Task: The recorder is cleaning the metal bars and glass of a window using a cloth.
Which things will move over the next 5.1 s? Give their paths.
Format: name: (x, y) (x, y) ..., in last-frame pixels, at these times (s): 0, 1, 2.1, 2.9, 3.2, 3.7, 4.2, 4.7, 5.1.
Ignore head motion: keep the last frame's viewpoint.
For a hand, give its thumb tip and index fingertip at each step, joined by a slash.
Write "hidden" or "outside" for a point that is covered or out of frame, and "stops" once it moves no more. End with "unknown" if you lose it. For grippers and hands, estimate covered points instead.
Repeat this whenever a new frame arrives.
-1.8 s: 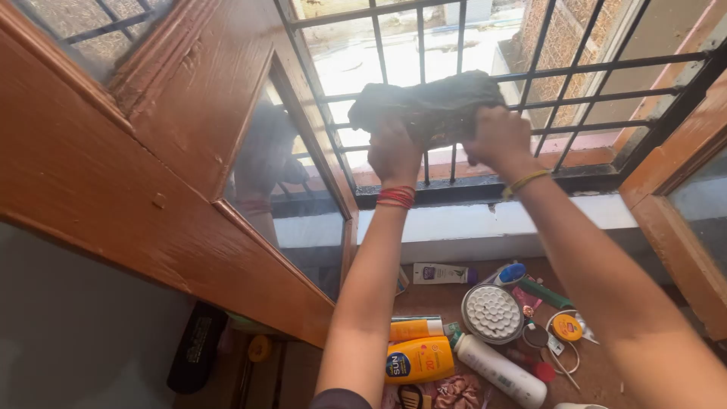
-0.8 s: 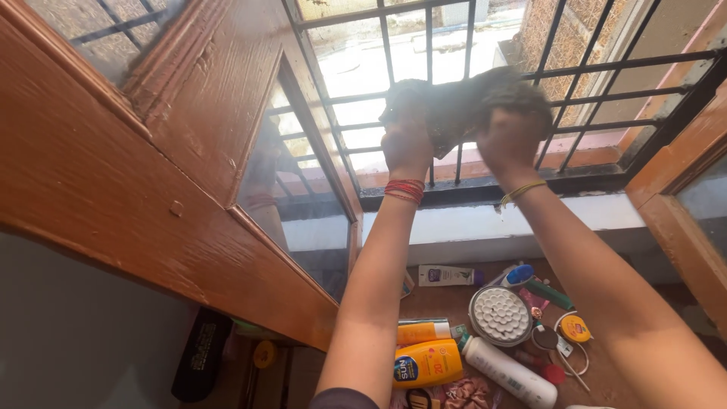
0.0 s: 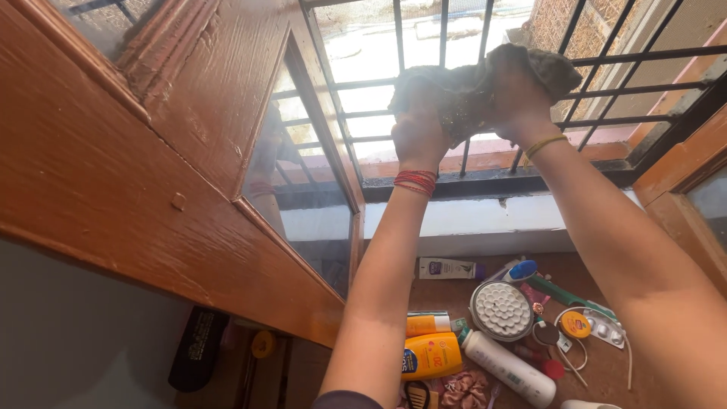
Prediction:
dark grey-green cleaning cloth: (479, 91) (475, 86) (465, 104) (470, 78) (460, 79) (461, 85) (461, 79) (447, 91) (445, 86)
left hand: (441, 120)/(420, 97) (444, 118)/(423, 99) (438, 123)/(421, 105) (425, 81)/(426, 76) (422, 85)/(423, 81) (421, 79)/(420, 71) (420, 81)/(417, 67) (426, 117)/(422, 94) (425, 112)/(421, 88)
right hand: (474, 96)/(493, 63) (466, 85)/(493, 69) (465, 121)/(469, 105) (448, 85)/(449, 79) (449, 89)/(447, 88) (451, 93)/(446, 78) (441, 82)/(442, 68) (443, 114)/(447, 99) (445, 121)/(445, 106)

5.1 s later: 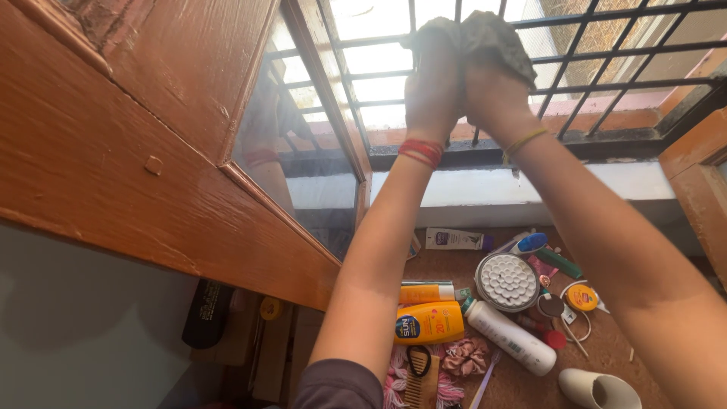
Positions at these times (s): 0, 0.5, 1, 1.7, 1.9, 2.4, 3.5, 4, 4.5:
dark grey-green cleaning cloth: (471, 45) (482, 52) (469, 42) (498, 61) (496, 53) (442, 60) (408, 64) (407, 53) (394, 45)
left hand: (446, 75)/(444, 47) (447, 47)/(444, 33) (447, 46)/(442, 19) (455, 91)/(456, 64) (452, 89)/(441, 68) (407, 81)/(392, 71) (380, 70)/(378, 64) (374, 43)/(373, 31) (364, 50)/(361, 38)
right hand: (468, 85)/(470, 68) (477, 53)/(474, 43) (474, 45)/(472, 44) (523, 65)/(523, 72) (511, 62)/(517, 71) (456, 75)/(462, 76) (406, 87)/(404, 75) (389, 70)/(393, 54) (394, 71)/(393, 58)

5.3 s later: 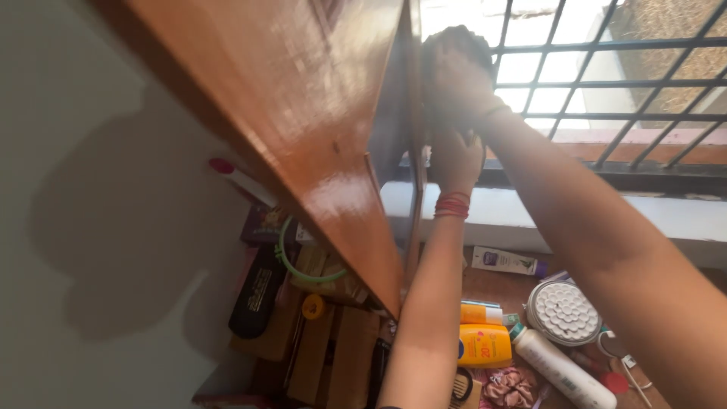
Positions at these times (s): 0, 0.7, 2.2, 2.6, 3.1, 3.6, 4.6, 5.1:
dark grey-green cleaning cloth: (454, 74) (458, 79) (479, 54) (467, 39) (461, 36) (490, 66) outside outside
left hand: (475, 133)/(455, 122) (476, 132)/(454, 109) (518, 94)/(507, 80) (486, 116)/(480, 113) (497, 116)/(489, 107) (534, 161)/(524, 136) (630, 260)/(635, 278) outside
right hand: (426, 79)/(439, 50) (432, 63)/(438, 52) (456, 65)/(454, 48) (442, 59)/(445, 52) (443, 39)/(438, 38) (486, 100)/(486, 88) outside outside

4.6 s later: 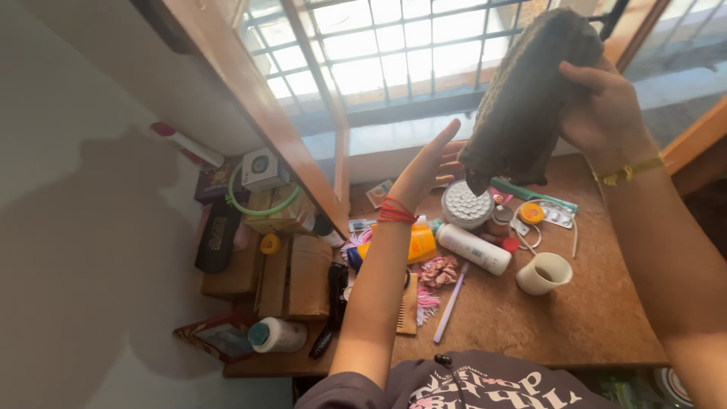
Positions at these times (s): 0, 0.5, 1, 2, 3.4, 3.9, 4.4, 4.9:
dark grey-green cleaning cloth: (532, 100) (635, 160) (511, 189) (357, 360) (384, 368) (435, 305) (477, 241) (557, 110)
left hand: (452, 125)/(473, 146) (521, 171)/(522, 168) (430, 221)/(468, 210) outside/(278, 382) (352, 373)/(353, 349) (412, 278)/(415, 257) (487, 150)/(482, 124) (498, 80)/(493, 73)
right hand: (568, 65)/(559, 26) outside/(711, 94) (559, 140)/(522, 137) (405, 296)/(390, 298) (411, 317)/(396, 273) (458, 303)/(440, 283) (489, 232)/(475, 219) (559, 158)/(545, 128)

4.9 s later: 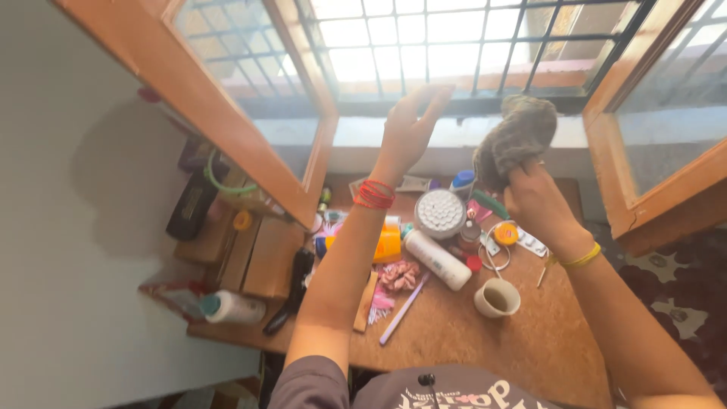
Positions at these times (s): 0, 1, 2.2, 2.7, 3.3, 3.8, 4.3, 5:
dark grey-green cleaning cloth: (515, 139) (498, 68) (342, 10) (362, 10) outside (445, 109) (425, 137) (410, 148)
left hand: (446, 99)/(448, 89) (425, 106)/(421, 82) (342, 94)/(345, 92) (344, 93)/(349, 93) (371, 94)/(376, 94) (400, 110)/(377, 69) (407, 124)/(423, 89) (432, 113)/(417, 107)
right hand: (510, 190)/(500, 156) (452, 91)/(468, 74) (340, 19)/outside (360, 13)/outside (486, 8)/(489, 7) (441, 90)/(420, 89) (453, 102)/(450, 93) (419, 159)/(424, 140)

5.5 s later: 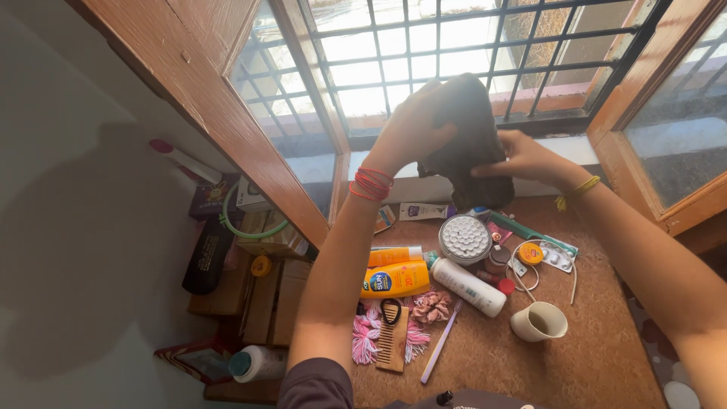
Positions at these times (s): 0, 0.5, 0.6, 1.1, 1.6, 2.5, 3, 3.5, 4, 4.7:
dark grey-green cleaning cloth: (468, 139) (475, 157) (486, 152) (599, 59) outside outside outside outside (466, 7) (444, 24)
left hand: (448, 124)/(459, 82) (470, 135)/(488, 121) (484, 149)/(503, 133) (521, 112)/(527, 101) (525, 90)/(530, 82) (440, 6)/outside (436, 25)/outside (413, 50)/outside (403, 53)/(418, 3) (383, 59)/(352, 44)
right hand: (478, 171)/(470, 144) (494, 130)/(456, 146) (522, 117)/(467, 133) (587, 59)/(624, 47) outside outside outside outside (473, 22)/outside (426, 51)/(429, 6)

